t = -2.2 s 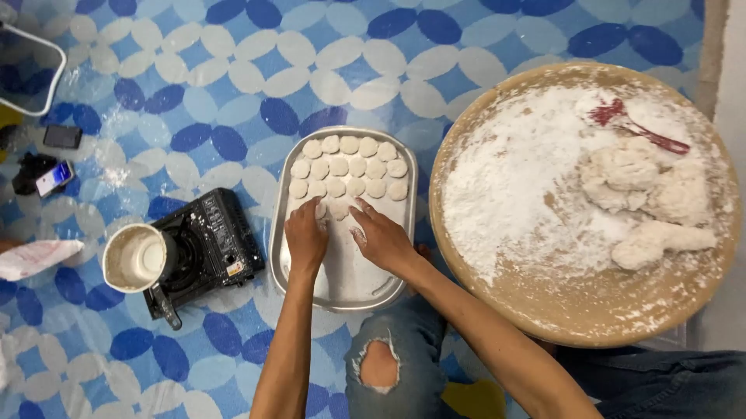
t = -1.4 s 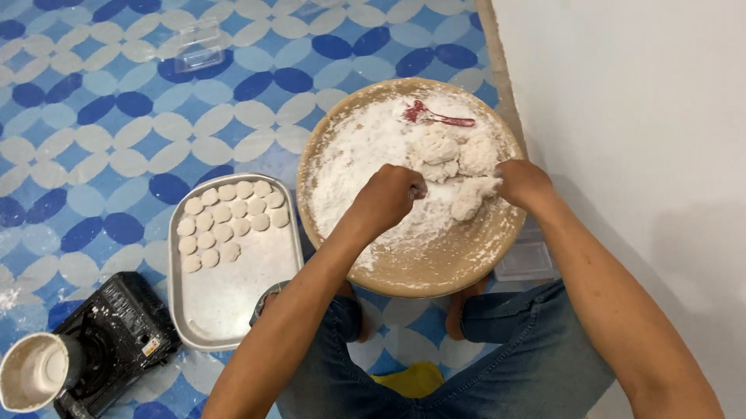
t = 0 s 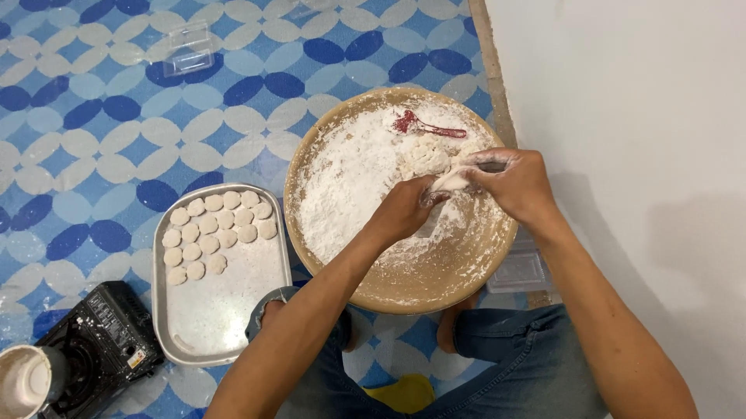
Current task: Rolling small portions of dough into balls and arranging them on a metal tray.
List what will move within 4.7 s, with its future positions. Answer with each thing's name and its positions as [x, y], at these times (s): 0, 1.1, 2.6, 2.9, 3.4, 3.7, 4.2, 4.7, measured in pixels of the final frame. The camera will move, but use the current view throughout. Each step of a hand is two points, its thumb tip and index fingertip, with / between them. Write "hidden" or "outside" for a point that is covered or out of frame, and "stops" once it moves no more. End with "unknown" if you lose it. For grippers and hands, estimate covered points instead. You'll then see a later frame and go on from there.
small dough ball: hidden [467, 186] [393, 163] [401, 165] [414, 167] [422, 169] [412, 151] [391, 157]
elongated lump of dough: [449, 185] [452, 196] hidden hidden [436, 204] stops
left hand: [448, 200]/[442, 191] [463, 202]/[459, 204] [349, 125]/[405, 144] [402, 153]/[395, 124] [359, 122]/[371, 127] [435, 183]/[436, 142] [433, 164]/[392, 93] [410, 166]/[401, 115]
right hand: [471, 175]/[471, 162] [477, 186]/[479, 168] [432, 187]/[400, 164] [421, 185]/[427, 123] [442, 146]/[463, 101] [455, 161]/[442, 149] [463, 133]/[440, 140] [476, 167]/[483, 132]

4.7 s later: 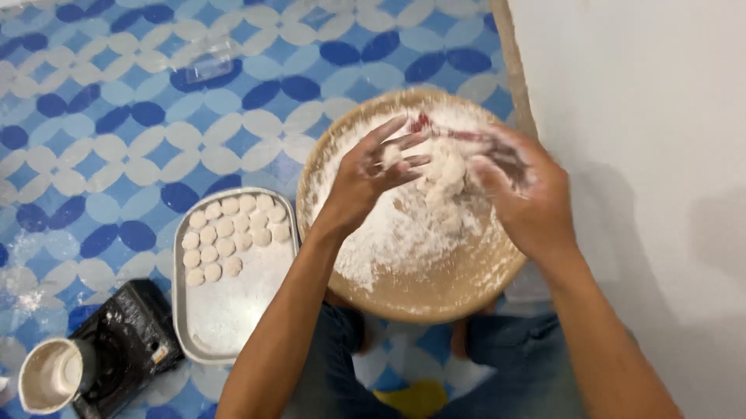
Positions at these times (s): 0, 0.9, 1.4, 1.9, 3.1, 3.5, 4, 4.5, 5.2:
small dough ball: [389, 157] [386, 184] [376, 181] [420, 156] [366, 159] [361, 158] [347, 157] [377, 177] hidden
left hand: [409, 166]/[399, 113] [347, 127]/[407, 125] [355, 135]/[383, 135] [395, 157]/[428, 142] [344, 133]/[359, 130] [348, 136]/[352, 135] [368, 154]/[343, 113] [370, 158]/[356, 123] [348, 190]/[353, 178]
right hand: [474, 167]/[482, 129] [389, 197]/[384, 171] [408, 171]/[486, 71] [437, 131]/[414, 92] [369, 127]/[368, 124] [384, 128]/[381, 117] [405, 139]/[404, 142] [408, 156]/[405, 144] [372, 214]/[369, 187]

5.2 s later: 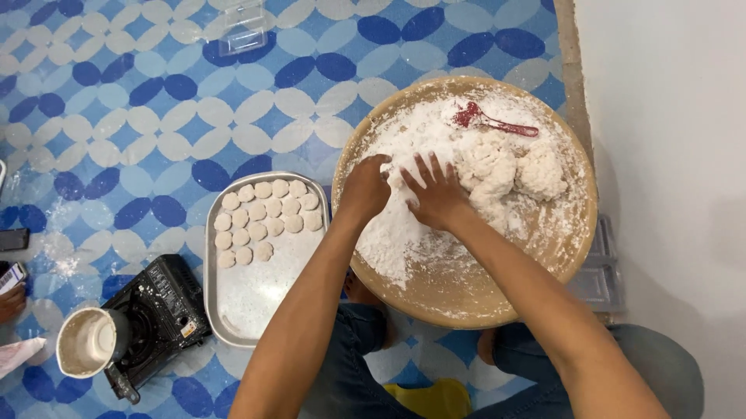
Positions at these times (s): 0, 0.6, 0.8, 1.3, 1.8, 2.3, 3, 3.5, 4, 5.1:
left hand: [384, 174]/[389, 161] [395, 224]/[412, 186] [389, 212]/[406, 172] [384, 206]/[397, 181] [387, 207]/[397, 184] [388, 206]/[396, 184] [425, 155]/[430, 153] [399, 134]/[411, 130] [467, 165]/[466, 152] [489, 218]/[483, 158]
right hand: [407, 200]/[404, 172] [434, 222]/[416, 204] [430, 216]/[419, 194] [417, 228]/[425, 197] [403, 240]/[401, 210] [426, 228]/[427, 201] [432, 192]/[438, 154] [499, 147]/[504, 125] [497, 173]/[508, 149] [506, 205]/[490, 198]

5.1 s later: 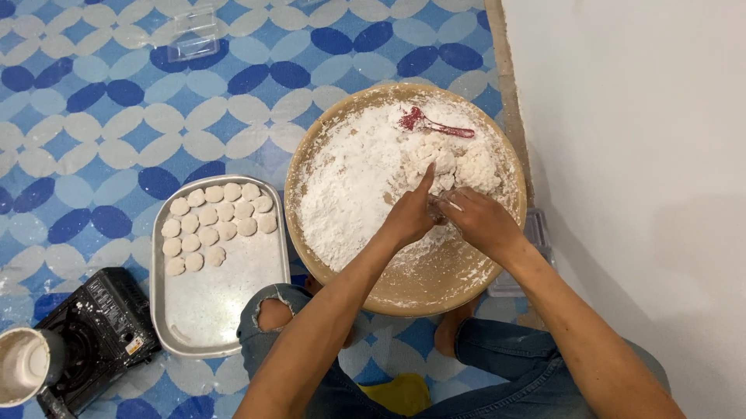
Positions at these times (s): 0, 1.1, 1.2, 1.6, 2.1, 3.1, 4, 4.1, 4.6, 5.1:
small dough ball: hidden hidden hidden hidden [441, 179] [435, 156] [414, 164] [413, 166] [419, 162] [425, 157]
elongated lump of dough: hidden [450, 201] [455, 199] [459, 203] [451, 204] [430, 208] stops
left hand: [440, 221]/[432, 167] [450, 209]/[445, 203] [454, 208]/[449, 202] [463, 211]/[451, 188] [434, 144]/[454, 147] [409, 145]/[426, 119] [447, 168]/[419, 120] [441, 163]/[412, 117] [448, 168]/[418, 116] [396, 117]/[422, 130]
right hand: [455, 209]/[441, 203] [463, 199]/[459, 189] [470, 195]/[467, 183] [501, 170]/[511, 154] [443, 202]/[456, 149] [448, 169]/[446, 145] [444, 176]/[464, 107] [447, 180]/[449, 116] [453, 181]/[438, 154] [415, 170]/[432, 131]

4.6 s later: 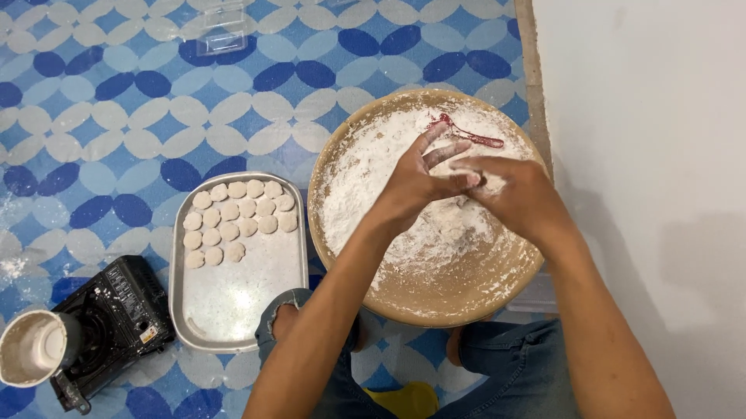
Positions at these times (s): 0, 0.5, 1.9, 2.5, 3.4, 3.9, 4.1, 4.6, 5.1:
small dough ball: [440, 169] [447, 165] [419, 183] [420, 184] [420, 186] [437, 187] [438, 185] [441, 180] [443, 175]
left hand: [470, 178]/[441, 123] [421, 123]/[444, 137] [391, 115]/[449, 117] [406, 136]/[474, 137] [378, 120]/[439, 105] [362, 141]/[436, 113] [379, 147]/[402, 125] [337, 133]/[414, 107] [431, 140]/[459, 124]
right hand: [475, 191]/[461, 163] [438, 178]/[457, 140] [418, 168]/[426, 133] [431, 156]/[435, 106] [506, 161]/[473, 82] [452, 148]/[439, 88] [394, 217]/[378, 144] [413, 176]/[408, 118] [508, 137]/[489, 57]

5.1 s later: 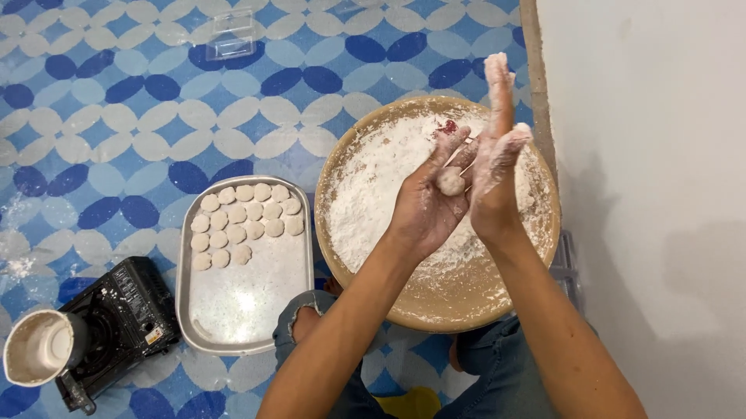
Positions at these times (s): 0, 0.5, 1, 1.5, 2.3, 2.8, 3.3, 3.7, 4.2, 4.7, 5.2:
small dough ball: [451, 180] [459, 160] [470, 162] [513, 171] hidden hidden hidden hidden hidden hidden [449, 181]
left hand: [438, 146]/[466, 130] [464, 158]/[461, 111] [399, 127]/[468, 127] [410, 135]/[508, 146] [431, 152]/[483, 138] [368, 160]/[417, 127] [333, 144]/[413, 107] [342, 142]/[427, 119] [424, 171]/[442, 131] [363, 176]/[394, 155] [448, 173]/[444, 138]
right hand: [517, 145]/[499, 65] [506, 143]/[463, 75] [504, 136]/[457, 96] [558, 121]/[524, 84] [457, 134]/[455, 79] [383, 244]/[376, 166] [420, 180]/[418, 114] [434, 183]/[431, 104] [394, 167]/[407, 98] [372, 257]/[364, 178] [518, 106]/[509, 61]

